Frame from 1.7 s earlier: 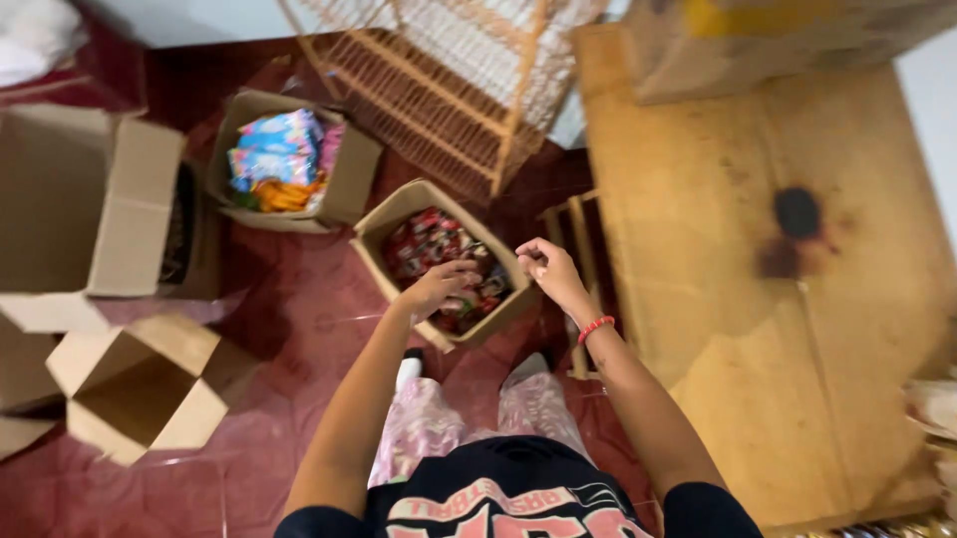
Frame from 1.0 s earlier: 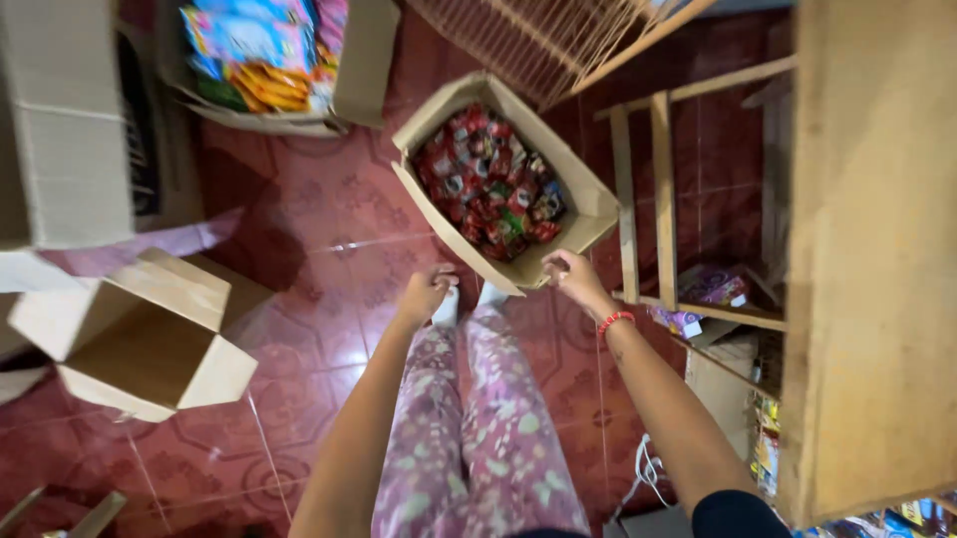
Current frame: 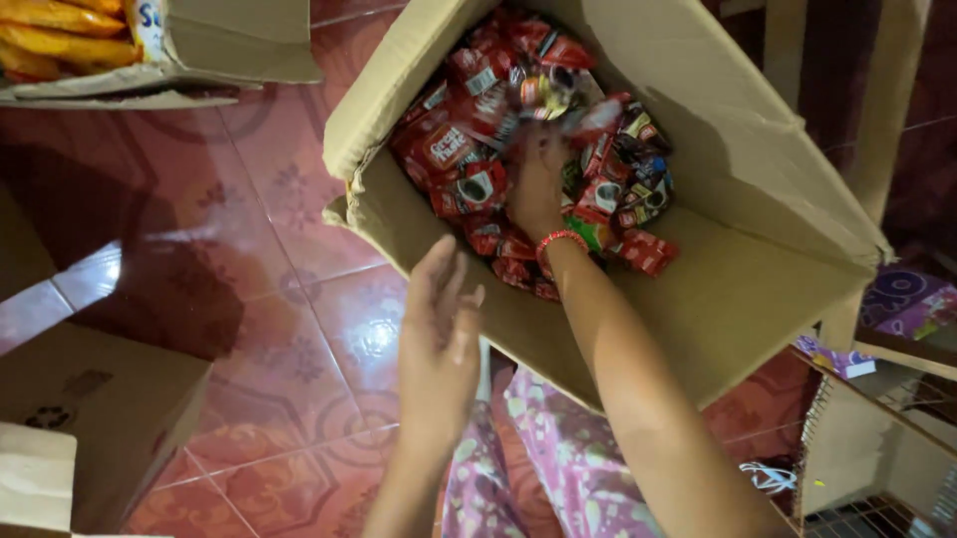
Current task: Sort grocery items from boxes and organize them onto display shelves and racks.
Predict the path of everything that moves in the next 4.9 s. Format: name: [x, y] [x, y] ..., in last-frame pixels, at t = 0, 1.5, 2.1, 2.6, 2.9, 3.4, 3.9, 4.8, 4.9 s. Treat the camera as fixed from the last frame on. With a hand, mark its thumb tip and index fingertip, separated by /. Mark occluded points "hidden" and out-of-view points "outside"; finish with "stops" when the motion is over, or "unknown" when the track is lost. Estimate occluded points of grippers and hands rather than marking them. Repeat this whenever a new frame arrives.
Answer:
red Great Taste Premium pouch: [446, 151] [429, 247] [443, 263] [595, 254] hidden hidden hidden hidden hidden
left hand: [460, 300]/[451, 245] [424, 316]/[425, 273] [441, 328]/[451, 293] unknown
right hand: [521, 183]/[537, 120] [529, 200]/[523, 170] [587, 229]/[584, 207] unknown

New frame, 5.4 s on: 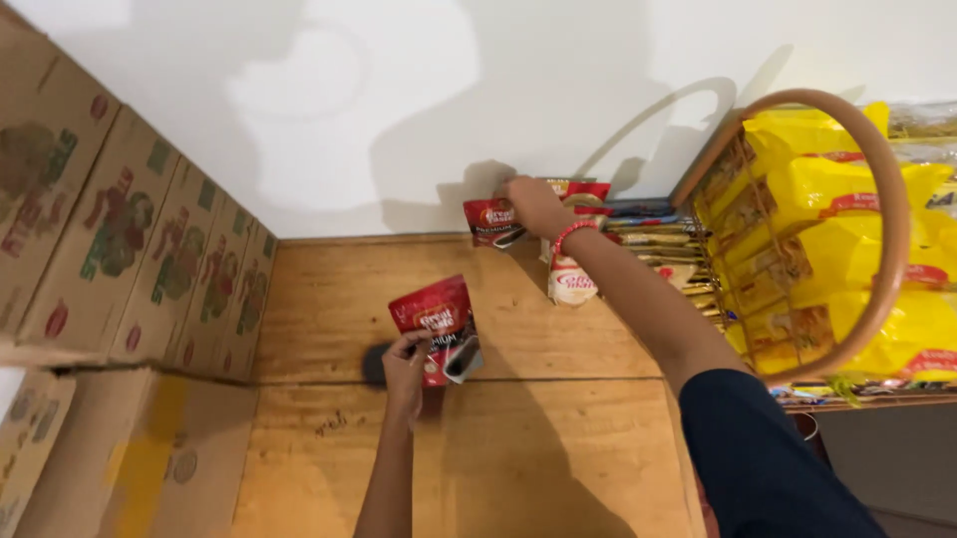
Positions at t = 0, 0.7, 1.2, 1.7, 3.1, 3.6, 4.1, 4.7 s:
red Great Taste Premium pouch: [438, 330] [466, 299] [481, 249] [503, 224] [509, 216] [509, 216] [509, 216] hidden
red Great Taste Premium pouch: [495, 223] [484, 209] [496, 190] [496, 190] [496, 190] [496, 190] [496, 190] hidden
left hand: [426, 336]/[428, 334] [455, 307]/[459, 302] [470, 261]/[477, 255] [494, 258]/[496, 235] [484, 269]/[474, 239] [473, 401]/[488, 404] outside outside
right hand: [515, 207]/[501, 200] [489, 202]/[479, 188] [494, 224]/[486, 216] [519, 201]/[513, 199] [541, 215]/[540, 205] [518, 409]/[516, 397] outside outside

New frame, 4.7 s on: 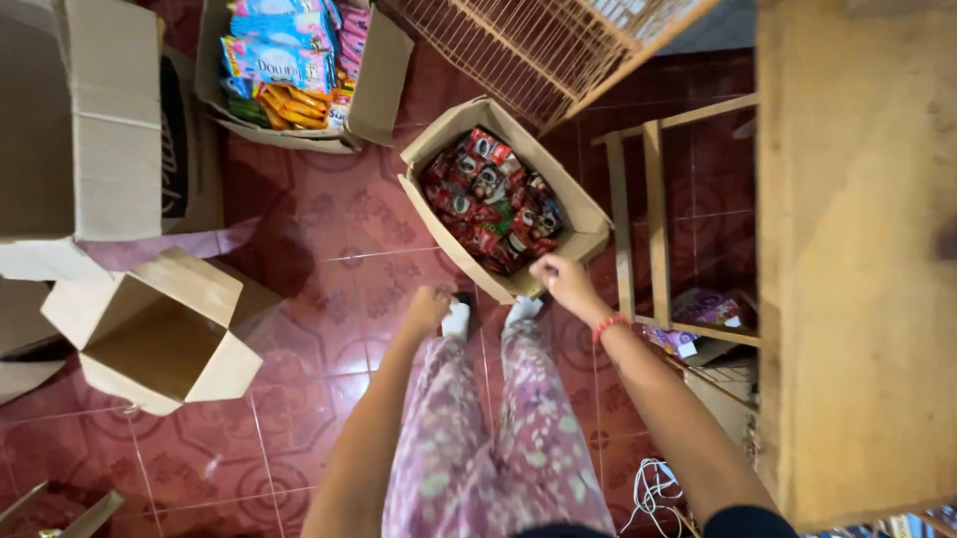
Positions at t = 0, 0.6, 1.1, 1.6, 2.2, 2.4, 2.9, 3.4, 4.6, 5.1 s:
Coffee mate creamer pouch: hidden [522, 146] [522, 146] [535, 199] [505, 271] [496, 252] [485, 244] [475, 234] [440, 230] [464, 233]
left hand: [448, 296]/[456, 289] [471, 219]/[481, 207] [477, 222]/[483, 214] [487, 243]/[486, 225] [499, 249]/[464, 229] [485, 244]/[449, 225] [441, 259]/[435, 276] [452, 250]/[443, 242] [425, 267]/[412, 264] [444, 265]/[434, 262]
right hand: [533, 269]/[536, 274] [523, 228]/[518, 222] [511, 184]/[508, 184] [554, 201]/[549, 196] [527, 270]/[519, 265] [545, 249]/[519, 252] [526, 243]/[521, 243] [528, 202]/[512, 207] [498, 174]/[487, 152] [551, 190]/[557, 182]

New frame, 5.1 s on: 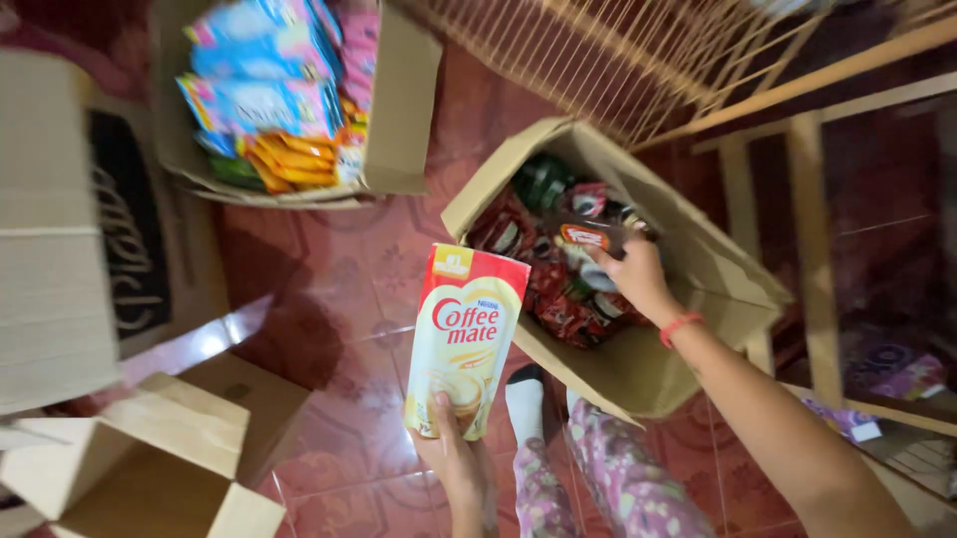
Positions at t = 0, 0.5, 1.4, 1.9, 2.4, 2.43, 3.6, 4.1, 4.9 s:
Coffee mate creamer pouch: [465, 341] [743, 505] hidden hidden outside outside outside outside outside
dark Great Taste Granules pouch: [594, 247] [770, 350] outside outside outside outside outside outside outside
left hand: [438, 395]/[424, 384] [538, 529]/[532, 440] outside outside outside outside outside outside outside
right hand: [590, 252]/[597, 240] [881, 378]/[795, 352] unknown

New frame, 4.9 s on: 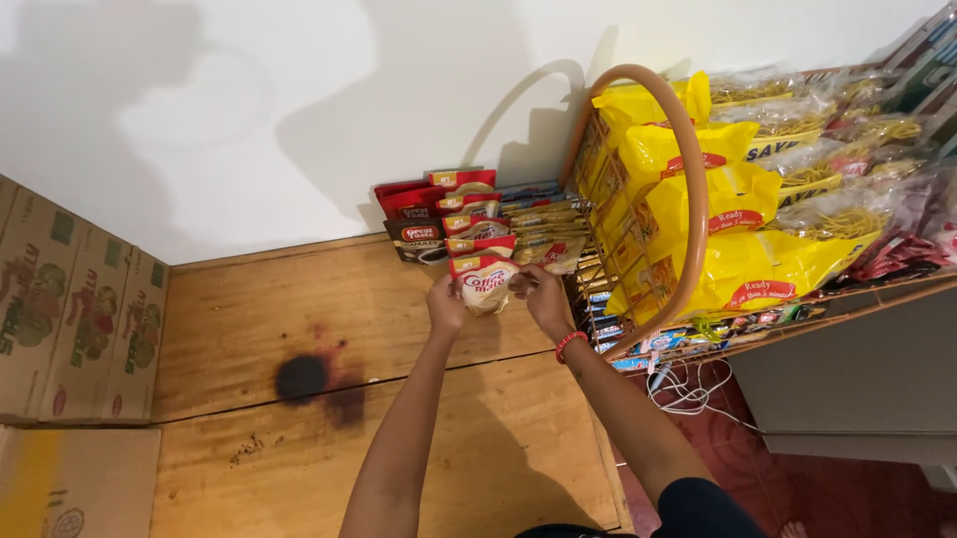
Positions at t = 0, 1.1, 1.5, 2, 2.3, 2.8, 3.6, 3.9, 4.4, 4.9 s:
Coffee mate creamer pouch: [484, 282] [592, 168] stops
left hand: [459, 277]/[460, 274] outside outside outside outside outside outside outside outside outside
right hand: [524, 285]/[514, 272] outside outside outside outside outside outside outside outside outside

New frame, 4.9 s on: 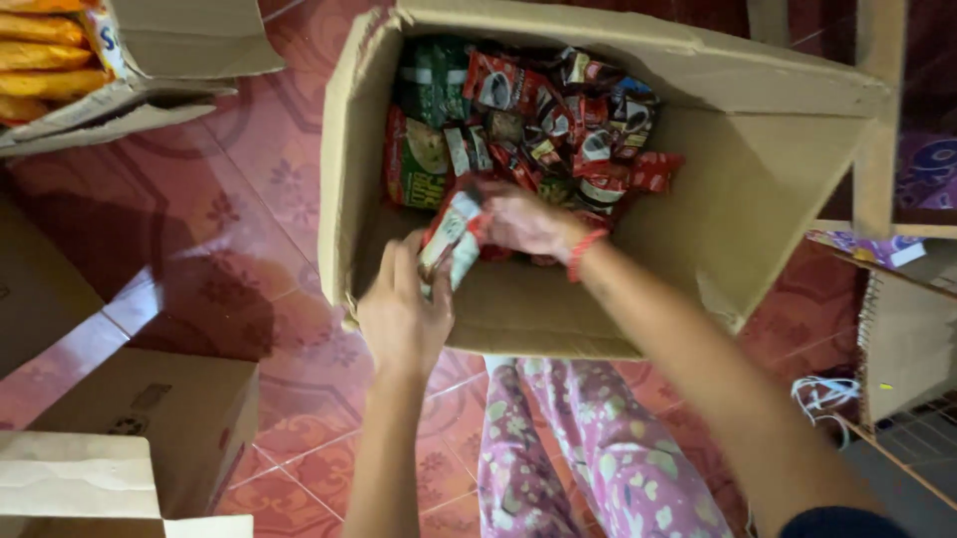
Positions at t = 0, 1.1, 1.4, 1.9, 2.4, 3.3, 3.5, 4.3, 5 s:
red Nescafe Classic pouch: [453, 239] outside hidden hidden hidden hidden hidden hidden hidden
left hand: [443, 266]/[419, 234] [462, 444]/[465, 408] unknown
right hand: [477, 224]/[451, 200] [805, 529]/[859, 455] unknown

